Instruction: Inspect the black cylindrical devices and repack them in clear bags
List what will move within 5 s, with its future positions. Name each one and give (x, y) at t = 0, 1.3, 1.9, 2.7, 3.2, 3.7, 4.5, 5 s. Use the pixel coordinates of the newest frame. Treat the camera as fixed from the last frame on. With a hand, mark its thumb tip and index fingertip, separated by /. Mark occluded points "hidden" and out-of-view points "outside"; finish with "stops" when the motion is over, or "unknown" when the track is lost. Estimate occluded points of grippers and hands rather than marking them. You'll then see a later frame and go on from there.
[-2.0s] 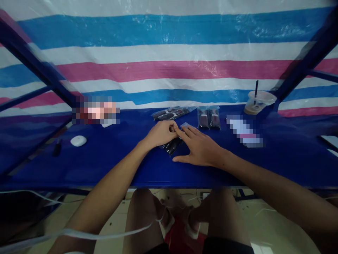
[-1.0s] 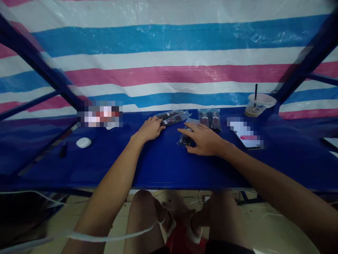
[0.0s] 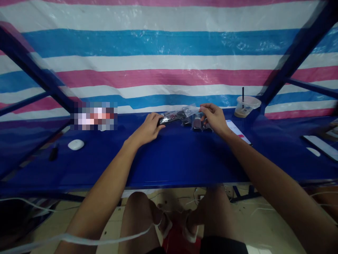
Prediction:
long black device with white label: (172, 118) (177, 121) (174, 126) (179, 124) (194, 114) (205, 132) (174, 125) (172, 126)
clear plastic bag: (178, 116) (181, 119) (179, 124) (177, 124) (172, 124) (168, 127) stops
left hand: (165, 126)/(166, 118) (170, 130)/(171, 120) (170, 133)/(172, 124) (167, 133)/(169, 125) (163, 131)/(165, 127) (174, 133)/(173, 114) (166, 132)/(164, 121) (164, 132)/(163, 122)
right hand: (199, 108)/(200, 107) (199, 106)/(192, 115) (197, 107)/(188, 120) (201, 106)/(196, 117) (206, 107)/(209, 105) (193, 116)/(197, 115) (186, 124)/(186, 121) (185, 125)/(187, 122)

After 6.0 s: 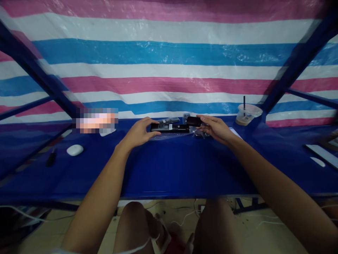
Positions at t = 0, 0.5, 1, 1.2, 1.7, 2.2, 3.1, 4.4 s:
long black device with white label: (170, 128) (167, 125) (167, 127) (168, 128) (168, 126) (168, 126) (168, 125) (183, 132)
small black cover: (194, 121) (194, 125) (192, 144) (192, 144) (194, 127) (195, 127) (197, 121) (196, 130)
left hand: (161, 132)/(160, 124) (158, 130)/(157, 121) (158, 131)/(157, 123) (158, 131)/(157, 123) (158, 130)/(157, 122) (159, 130)/(158, 122) (159, 130)/(158, 121) (176, 139)/(173, 128)
right hand: (199, 118)/(196, 117) (199, 121)/(195, 121) (191, 140)/(193, 135) (193, 152)/(193, 143) (195, 135)/(194, 123) (196, 134)/(193, 123) (199, 120)/(195, 123) (189, 128)/(193, 124)

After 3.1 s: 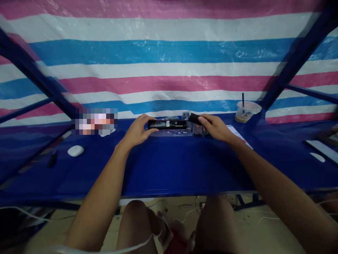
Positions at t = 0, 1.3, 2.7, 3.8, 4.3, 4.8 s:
long black device with white label: (167, 124) (182, 131) (203, 119) (182, 130) (183, 130) (188, 125)
clear plastic bag: (170, 132) (170, 132) (168, 133) (147, 147) (147, 147) (167, 141)
small black cover: (196, 119) (195, 129) hidden hidden hidden hidden
left hand: (159, 129)/(157, 121) (175, 138)/(172, 127) (175, 137)/(171, 125) (179, 138)/(176, 131) (183, 139)/(180, 127) (162, 131)/(157, 136)
right hand: (198, 118)/(194, 122) (187, 127)/(192, 122) (205, 116)/(215, 107) (188, 125)/(194, 120) (180, 133)/(191, 119) (194, 123)/(197, 111)

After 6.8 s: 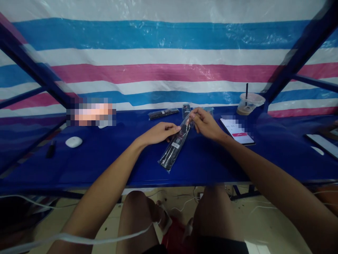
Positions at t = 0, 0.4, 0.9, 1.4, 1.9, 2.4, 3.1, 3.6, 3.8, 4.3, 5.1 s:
long black device with white label: (176, 145) (172, 146) (178, 145) (178, 146) (178, 148) (178, 149) (180, 133) (187, 123) (192, 120) (196, 117) (196, 115)
clear plastic bag: (177, 143) (174, 140) (178, 143) (178, 146) (178, 147) (178, 148) (180, 131) (186, 121) (191, 118) (196, 115) (196, 114)
long black device with white label: (163, 114) (163, 114) (163, 114) (163, 114) (163, 114) (163, 114) (163, 114) (163, 114) (164, 113) (160, 117) (173, 123)
clear plastic bag: (163, 114) (163, 114) (163, 114) (163, 114) (163, 114) (163, 114) (163, 114) (163, 114) (165, 113) (162, 115) (177, 121)
left hand: (183, 129)/(178, 137) (179, 122)/(178, 125) (177, 122)/(175, 121) (175, 126)/(172, 125) (177, 127)/(173, 129) (177, 128)/(174, 130) (178, 127)/(178, 122) (173, 119)/(173, 114) (165, 121)/(162, 110) (158, 122)/(158, 117) (166, 132)/(171, 119)
right hand: (190, 113)/(190, 118) (182, 119)/(184, 114) (181, 124)/(178, 120) (182, 126)/(182, 130) (178, 133)/(186, 130) (179, 143)/(178, 132) (181, 133)/(181, 117) (181, 137)/(180, 118) (185, 131)/(187, 113) (194, 124)/(191, 111) (193, 115)/(193, 117)

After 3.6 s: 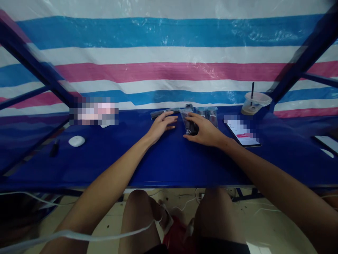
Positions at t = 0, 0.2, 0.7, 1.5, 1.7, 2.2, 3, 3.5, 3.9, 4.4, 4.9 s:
long black device with white label: (191, 124) (195, 120) (200, 117) stops
clear plastic bag: (190, 122) (194, 119) (199, 116) stops
long black device with white label: (164, 114) (166, 113) (162, 116) (175, 123) (175, 122) (172, 119) (173, 120) (177, 125) (187, 119) (221, 105) (199, 139)
clear plastic bag: (164, 114) (167, 113) (164, 115) (179, 121) (181, 118) (180, 116) (181, 116) (181, 124) (178, 122) (178, 124) (170, 126)
left hand: (175, 120)/(175, 113) (167, 121)/(164, 110) (160, 122)/(160, 117) (168, 133)/(173, 120) (165, 134)/(170, 123) (163, 129)/(167, 120) (163, 130)/(168, 120) (167, 133)/(173, 121) (162, 131)/(167, 124) (160, 131)/(165, 124) (187, 141)/(191, 129)
right hand: (183, 138)/(182, 118) (187, 131)/(190, 113) (196, 124)/(194, 110) (195, 115)/(196, 117) (198, 111)/(201, 113) (201, 108)/(202, 112) (207, 99)/(205, 110) (201, 106)/(190, 121) (207, 103)/(201, 111) (229, 91)/(229, 83) (185, 133)/(184, 128)

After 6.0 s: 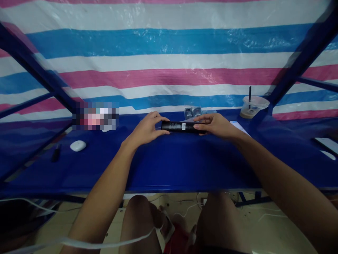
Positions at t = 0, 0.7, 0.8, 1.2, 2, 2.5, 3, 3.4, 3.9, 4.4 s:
long black device with white label: (183, 127) (174, 122) (173, 121) (172, 120) (171, 119) (171, 118) (171, 118) (171, 118) (171, 119) (174, 124)
small black cover: (198, 128) (190, 122) (194, 118) (201, 112) (200, 118) (199, 118) (199, 118) (199, 118) (199, 116) (191, 123)
left hand: (170, 132)/(170, 121) (162, 127)/(162, 118) (161, 126)/(161, 117) (160, 125)/(160, 116) (160, 125)/(158, 115) (159, 124)/(158, 114) (159, 124)/(158, 114) (159, 124)/(158, 114) (159, 125)/(158, 115) (164, 129)/(163, 120)
right hand: (192, 126)/(191, 121) (195, 126)/(190, 116) (197, 122)/(193, 114) (206, 107)/(202, 110) (203, 113)/(198, 114) (204, 112)/(199, 113) (204, 112)/(199, 113) (205, 110)/(198, 113) (203, 111)/(199, 112) (195, 129)/(189, 121)

